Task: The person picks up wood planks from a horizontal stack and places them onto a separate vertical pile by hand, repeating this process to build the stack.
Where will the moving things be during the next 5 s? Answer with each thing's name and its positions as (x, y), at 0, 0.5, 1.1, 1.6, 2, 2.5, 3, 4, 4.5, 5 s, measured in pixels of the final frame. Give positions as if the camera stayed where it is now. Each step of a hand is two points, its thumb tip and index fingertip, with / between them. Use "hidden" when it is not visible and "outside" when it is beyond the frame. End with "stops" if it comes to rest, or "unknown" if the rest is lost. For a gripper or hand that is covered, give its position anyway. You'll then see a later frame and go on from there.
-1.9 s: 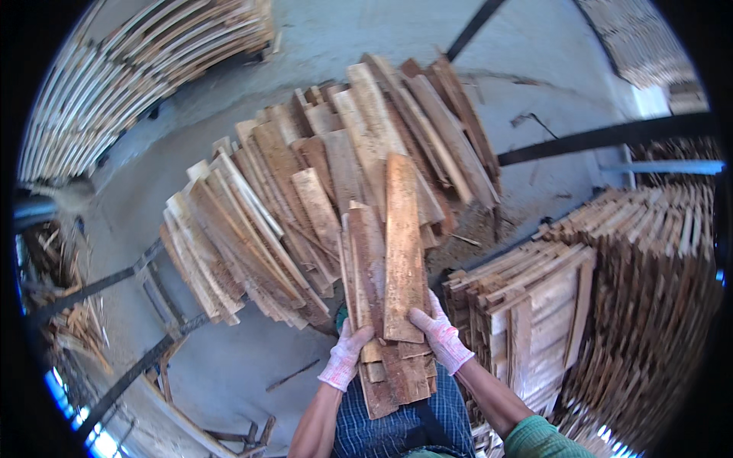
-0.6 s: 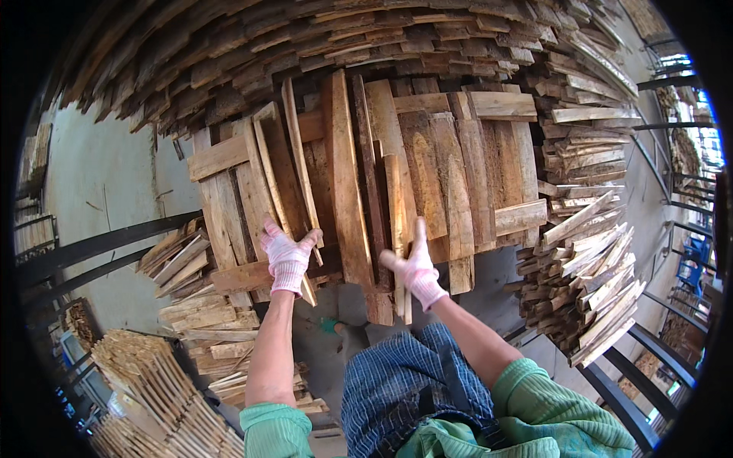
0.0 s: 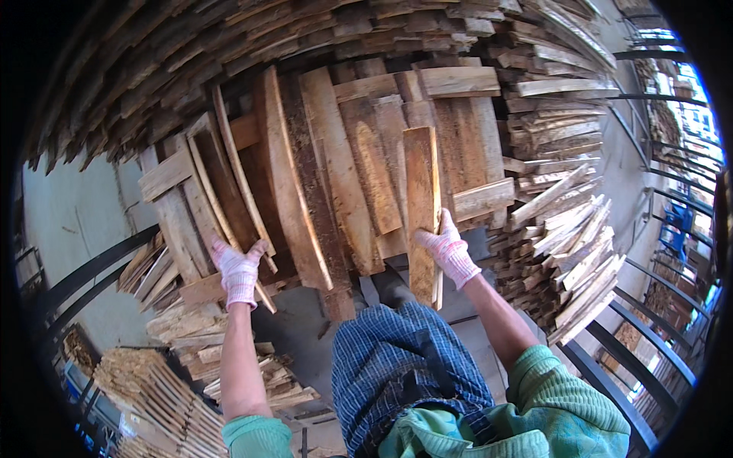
short golden plank: (423, 212) (475, 154) (465, 149) (458, 149) stops
long orange-brown planks: (293, 183) (281, 164) (275, 181) (271, 185) (185, 248) (195, 234) (188, 229) (242, 204) (298, 161) (322, 184)
rough brown plank: (317, 206) (317, 206) (317, 206) (317, 206) (317, 206) (310, 228) (257, 170) hidden hidden hidden
short pale plank: (212, 212) (216, 209) (216, 209) (216, 209) (216, 209) (216, 209) (216, 209) (397, 158) (492, 138) (478, 130)
left hand: (262, 243)/(212, 233) (332, 210)/(278, 182) (288, 221)/(253, 206) (288, 228)/(258, 213) (222, 295)/(186, 290) (209, 259)/(190, 256) (209, 260)/(189, 254) (274, 252)/(237, 249) (324, 218)/(281, 197) (359, 220)/(306, 195)
right hand: (417, 234)/(429, 216) (469, 160)/(496, 134) (453, 145)/(467, 126) (487, 99)/(467, 66) (492, 94)/(469, 67) (306, 224)/(315, 183) (262, 153)/(295, 122) (384, 195)/(403, 166) (482, 153)/(493, 127) (436, 148)/(448, 114)

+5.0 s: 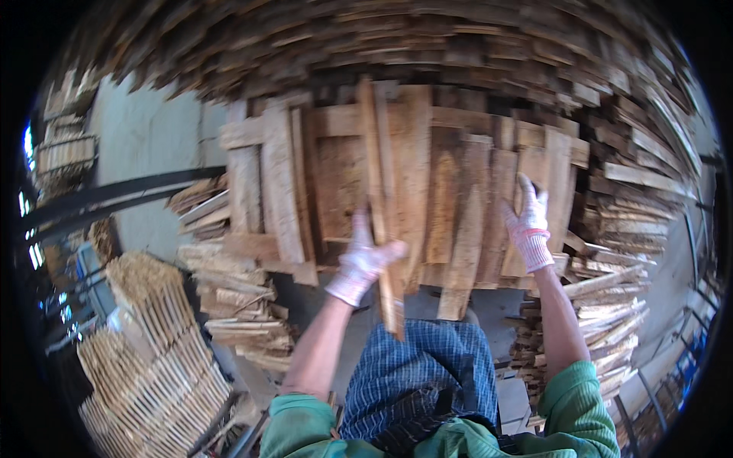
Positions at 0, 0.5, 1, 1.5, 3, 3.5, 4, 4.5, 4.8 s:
long orange-brown planks: (381, 206) (545, 257) (576, 210) stops
bunch of tan planks: (289, 189) (292, 184) (288, 189) (264, 195) (260, 199) hidden hidden hidden hidden
left hand: (406, 246)/(368, 203) (306, 208)/(264, 190) (305, 205)/(271, 179) (260, 200)/(248, 200) (278, 339)/(279, 340) (252, 322)/(242, 339) (260, 344)/(258, 355) (261, 350)/(267, 356) (257, 349)/(267, 351)
right hand: (503, 199)/(525, 171) (535, 249)/(564, 216) (570, 200)/(579, 181) (406, 204)/(404, 183) (280, 218)/(272, 192) (262, 301)/(258, 295) (270, 316)/(262, 302) (260, 332)/(250, 317) (254, 332)/(254, 319)

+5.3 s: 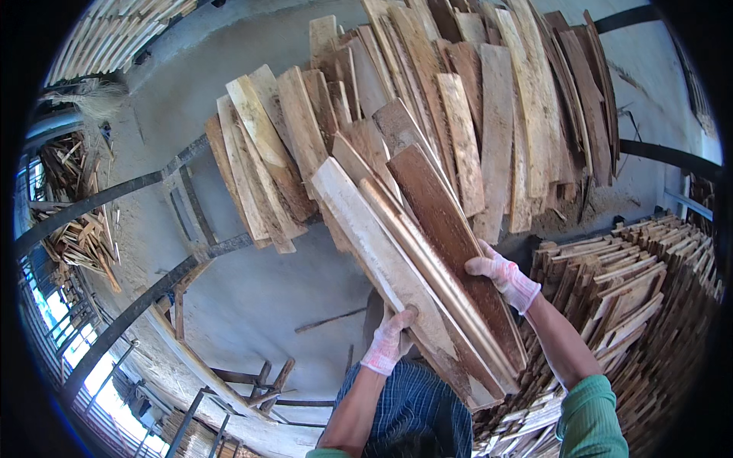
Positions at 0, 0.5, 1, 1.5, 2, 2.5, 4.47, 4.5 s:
bunch of wide pale planks: (401, 281) (457, 278) (631, 368) (622, 337) (635, 353) (628, 345) (617, 381) (617, 381)
long dark brown plank: (458, 252) (468, 238) (612, 375) (567, 383) (580, 375) (590, 356) (582, 381) (582, 380)
short gray-brown plank: (407, 143) (584, 248) (669, 334) (611, 368) stops
long whitish plank: hidden hidden (678, 329) (626, 339) (636, 359) stops
reddish bark-faced plank: hidden hidden hidden hidden hidden (602, 345) (496, 428) (486, 428)
left hand: (408, 314)/(402, 287) (406, 324)/(389, 291) (589, 369)/(598, 321) (611, 338)/(613, 304) (597, 358)/(630, 333) (610, 350)/(628, 309) (500, 430)/(494, 423) (490, 432)/(484, 423)
right hand: (468, 265)/(468, 242) (487, 298)/(486, 255) (599, 404)/(592, 388) (582, 390)/(574, 383) (590, 375)/(591, 379) (597, 356)/(610, 350) (576, 397)/(590, 382) (576, 397)/(590, 382)

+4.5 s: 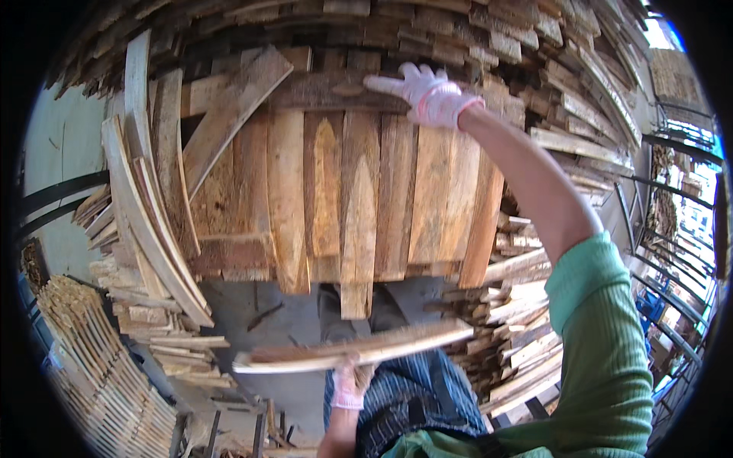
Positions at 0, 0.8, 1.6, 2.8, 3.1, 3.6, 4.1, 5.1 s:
bunch of wide pale planks: (149, 223) (149, 223) (149, 223) (149, 223) (149, 223) (131, 227) (110, 237) (117, 237)
long dark brown plank: (384, 92) (385, 89) (407, 95) stops
long whitish plank: (139, 126) (139, 126) (139, 126) (139, 126) (139, 126) (139, 126) (159, 165) (346, 205)
reddish bark-faced plank: (355, 347) (364, 297) (406, 240) (423, 273) (380, 243) (373, 245) (381, 249) (381, 249)
left hand: (350, 352)/(352, 341) (352, 295)/(363, 284) (375, 312)/(365, 295) (240, 263)/(242, 216) (228, 226)/(237, 192) (172, 202)/(128, 191) (126, 222)/(120, 202) (151, 215)/(149, 173)
right hand: (420, 104)/(370, 80) (415, 103)/(367, 77) (420, 246)/(392, 239) (461, 285)/(440, 283) (409, 252)/(378, 249) (391, 269)/(368, 253) (173, 163)/(208, 136) (324, 193)/(354, 144)

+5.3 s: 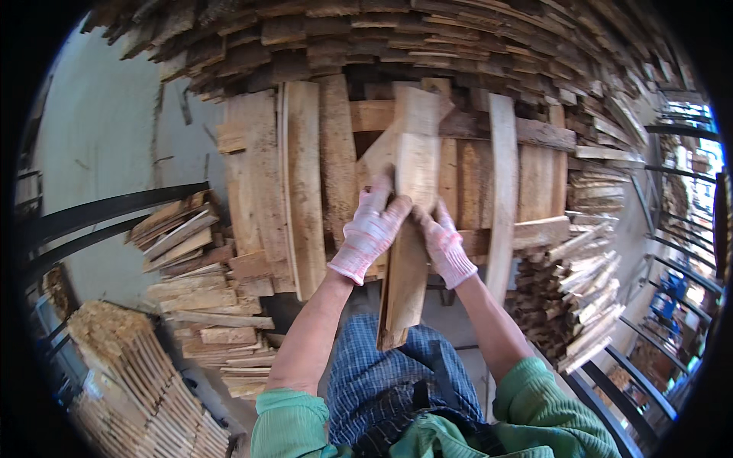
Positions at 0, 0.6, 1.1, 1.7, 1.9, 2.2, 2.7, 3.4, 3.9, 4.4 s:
bunch of wide pale planks: (409, 218) (462, 201) (411, 220) (306, 202) (293, 202) (290, 201) (292, 208) stops
short gray-brown plank: (384, 149) (384, 149) (384, 149) (384, 149) (384, 149) (384, 149) (384, 149) (418, 166) (353, 186) (330, 198)
pair of tan planks: (302, 189) (314, 190) (204, 235) (239, 196) (242, 195) (239, 194) (233, 183) (229, 202) (245, 191) (238, 185)
left hand: (410, 199)/(392, 175) (329, 185)/(291, 173) (225, 239)/(204, 231) (243, 187)/(227, 181) (243, 191)/(228, 181) (239, 190)/(226, 181) (243, 191)/(220, 172) (360, 211)/(328, 181) (241, 246)/(239, 230) (236, 250)/(236, 233)
right hand: (414, 209)/(423, 193) (456, 182)/(491, 167) (412, 213)/(452, 187) (311, 185)/(342, 153) (297, 183)/(324, 162) (293, 186)/(321, 162) (347, 162)/(369, 134) (428, 159)/(436, 149) (360, 188)/(374, 169) (334, 203)/(354, 181)

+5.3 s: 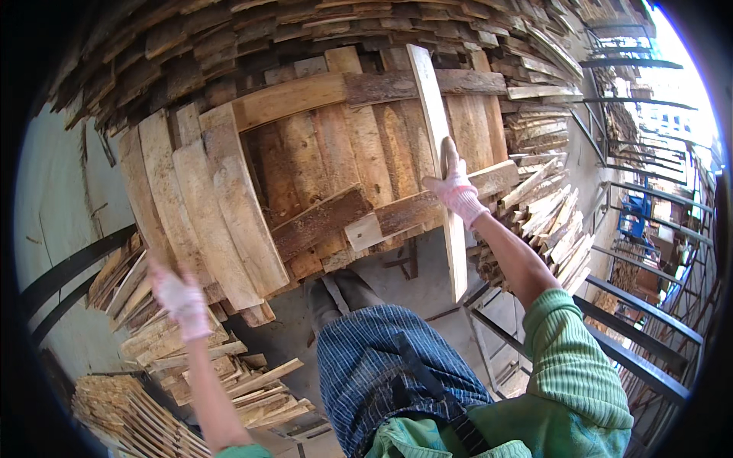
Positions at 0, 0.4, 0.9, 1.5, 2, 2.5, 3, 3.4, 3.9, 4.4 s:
long whitish plank: (444, 172) (440, 188) (425, 209) (424, 208) (429, 199) stops
reddish bark-faced plank: (441, 200) (426, 213) (400, 309) (271, 170) (272, 202) stops
long narrow tan plank: hidden hidden hidden (258, 379) (258, 379) (258, 379) (250, 381) (199, 389) (192, 371) (195, 378)
left hand: (180, 257)/(150, 246) (410, 222)/(405, 202) (346, 374)/(334, 340) (341, 254)/(294, 254) (274, 291)/(238, 280) (290, 364)/(285, 359) (256, 379)/(264, 399) (269, 384)/(273, 398) (276, 402)/(277, 406) (256, 389)/(258, 399)
right hand: (427, 182)/(452, 138) (465, 213)/(460, 179) (433, 214)/(409, 206) (425, 221)/(412, 201) (304, 152)/(293, 139) (294, 339)/(276, 338) (288, 367)/(285, 355) (236, 368)/(225, 363) (217, 365)/(192, 350) (223, 375)/(195, 357)

